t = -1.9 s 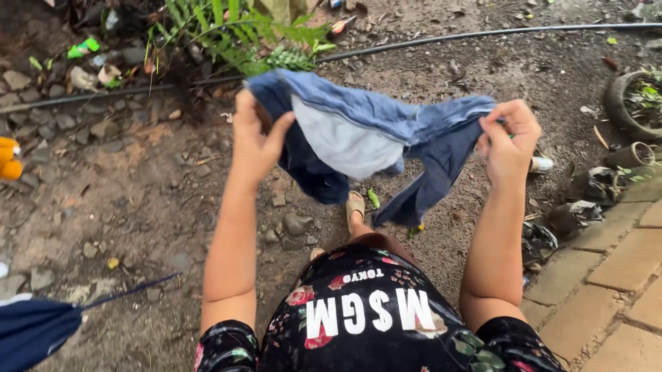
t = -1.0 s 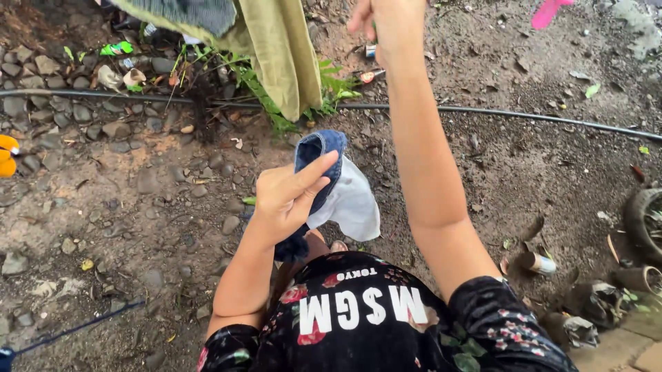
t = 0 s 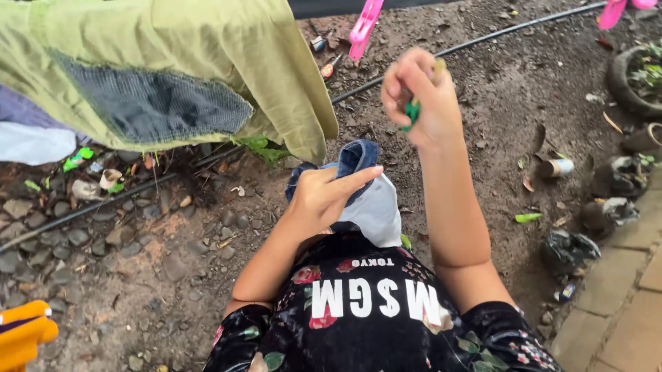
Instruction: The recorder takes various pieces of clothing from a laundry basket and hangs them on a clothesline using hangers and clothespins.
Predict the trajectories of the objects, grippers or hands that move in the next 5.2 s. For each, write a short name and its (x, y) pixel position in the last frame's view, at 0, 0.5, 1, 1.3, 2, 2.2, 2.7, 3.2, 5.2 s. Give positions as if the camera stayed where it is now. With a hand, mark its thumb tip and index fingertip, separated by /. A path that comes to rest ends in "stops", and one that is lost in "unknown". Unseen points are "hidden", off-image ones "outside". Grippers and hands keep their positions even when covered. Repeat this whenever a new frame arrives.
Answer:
blue denim jeans: (357, 191) (343, 198) (368, 193) (416, 185) (473, 176) (475, 173) (471, 168) (480, 170) (551, 141)
bunch of colorful clothespins: (422, 98) (387, 74) (605, 104) outside outside outside (647, 146) (521, 168) outside
left hand: (350, 188)/(375, 166) (333, 194)/(364, 175) (357, 182)/(388, 168) (399, 174)/(433, 160) (453, 163)/(490, 148) (459, 160)/(493, 145) (469, 150)/(495, 137) (479, 147)/(497, 135) (555, 112)/(582, 96)
right hand: (419, 62)/(406, 74) (365, 56)/(356, 71) (626, 94)/(586, 90) outside/(653, 69) outside outside outside/(624, 144) (540, 155)/(517, 153) outside

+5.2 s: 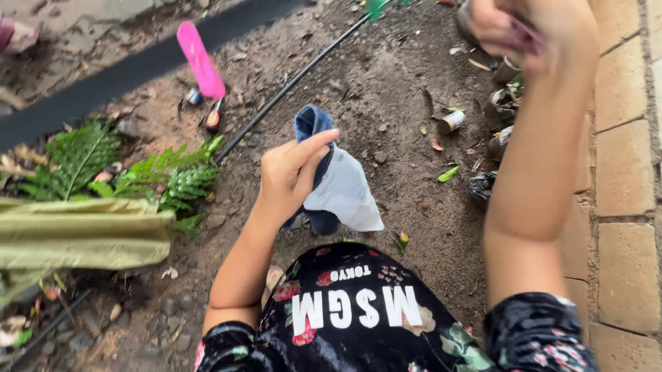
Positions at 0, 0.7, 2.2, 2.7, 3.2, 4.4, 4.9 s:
blue denim jeans: (331, 178) (217, 270) (169, 211) (109, 157) (71, 210) (124, 179) (140, 178)
bunch of colorful clothespins: (525, 36) (268, 130) (333, 142) (318, 151) (301, 161) hidden (268, 150)
left hand: (323, 150)/(331, 132) (218, 227)/(214, 220) outside unknown
right hand: outside/(500, 27) (246, 78)/(234, 102) (400, 171)/(367, 140) (290, 62)/(278, 65) (281, 137)/(272, 144) (312, 49)/(319, 43) (249, 148)/(246, 109)

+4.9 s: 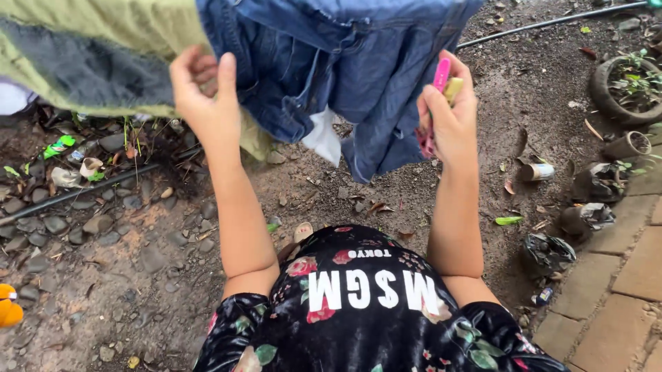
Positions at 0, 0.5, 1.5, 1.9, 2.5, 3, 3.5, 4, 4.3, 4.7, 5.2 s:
blue denim jeans: (336, 72) (338, 73) (356, 61) (345, 74) (359, 102) (340, 93) (329, 110) (353, 103) (337, 100) (338, 101) (330, 101)
bunch of colorful clothespins: (440, 98) (493, 58) (492, 101) (471, 116) (519, 166) (417, 213) (430, 187) (475, 182) (473, 180) (482, 184) (451, 169)
left hand: (226, 57)/(192, 46) (220, 8)/(220, 39) (269, 95)/(272, 86) (230, 106)/(263, 72) (399, 158)/(396, 148) (388, 179)/(384, 153) (383, 183)/(380, 157) (412, 203)/(413, 164) (416, 207)/(413, 175) (422, 188)/(416, 177) (416, 203)/(408, 178)
right hand: (428, 89)/(442, 54) (485, 36)/(498, 36) (488, 91)/(502, 67) (461, 109)/(489, 81) (509, 155)/(515, 151) (410, 214)/(414, 197) (427, 197)/(408, 170) (467, 183)/(472, 158) (464, 179)/(470, 156) (475, 186)/(466, 153) (440, 170)/(440, 155)

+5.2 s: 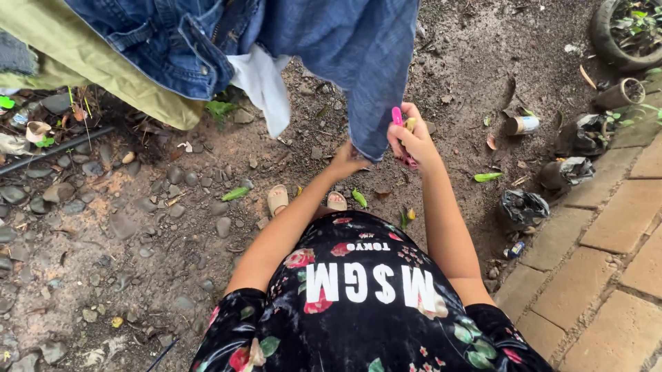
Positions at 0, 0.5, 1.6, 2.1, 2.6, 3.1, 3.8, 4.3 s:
blue denim jeans: (264, 46) (349, 87) stops
bunch of colorful clothespins: (402, 126) (389, 160) (400, 317) outside outside outside outside outside
black shorts with blue striped waistband: hidden hidden outside outside outside outside (359, 334) outside
left hand: (373, 163)/(367, 136) (349, 167)/(349, 159) (384, 266)/(389, 284) (379, 346)/(371, 351) outside (345, 351)/(351, 351) (363, 316)/(364, 315) outside
right hand: (390, 127)/(392, 109) (382, 158)/(392, 141) (404, 307)/(408, 303) (354, 365)/(351, 366) outside outside outside outside

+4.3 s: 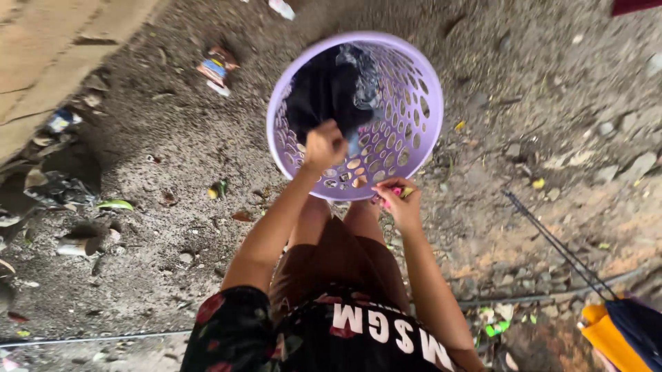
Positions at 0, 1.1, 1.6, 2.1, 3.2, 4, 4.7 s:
bunch of colorful clothespins: (398, 193) outside outside outside outside outside outside
black shorts with blue striped waistband: (323, 95) outside outside outside outside outside outside
left hand: (342, 140)/(336, 143) outside (285, 329)/(269, 300) outside outside outside outside
right hand: (379, 188)/(379, 185) outside outside outside outside outside outside

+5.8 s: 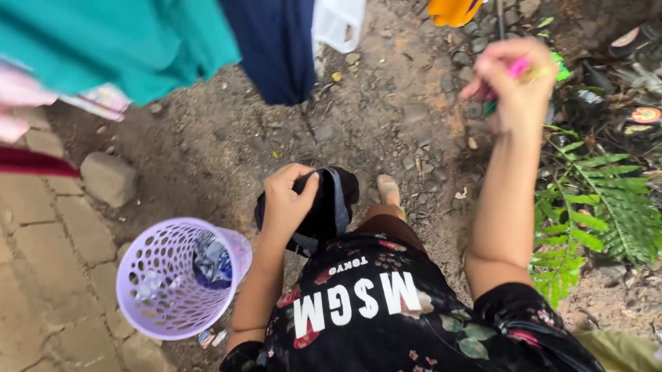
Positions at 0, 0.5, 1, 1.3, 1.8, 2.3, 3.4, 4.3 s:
bunch of colorful clothespins: (515, 74) (573, 24) outside outside (442, 93) (374, 146) (300, 219) (254, 227)
black shorts with blue striped waistband: (316, 207) (421, 74) (458, 43) (413, 62) (368, 84) (335, 152) (233, 270) (173, 267)
pink plastic hanger: hidden hidden hidden outside (370, 147) (306, 210) (250, 308) (217, 341)
left hand: (315, 176)/(312, 175) (402, 55)/(399, 57) (435, 9)/(429, 10) (378, 29)/(374, 35) (344, 59)/(341, 61) (302, 118)/(299, 117) (189, 249)/(184, 254) (123, 252)/(120, 252)
right hand: (481, 60)/(488, 56) outside unknown

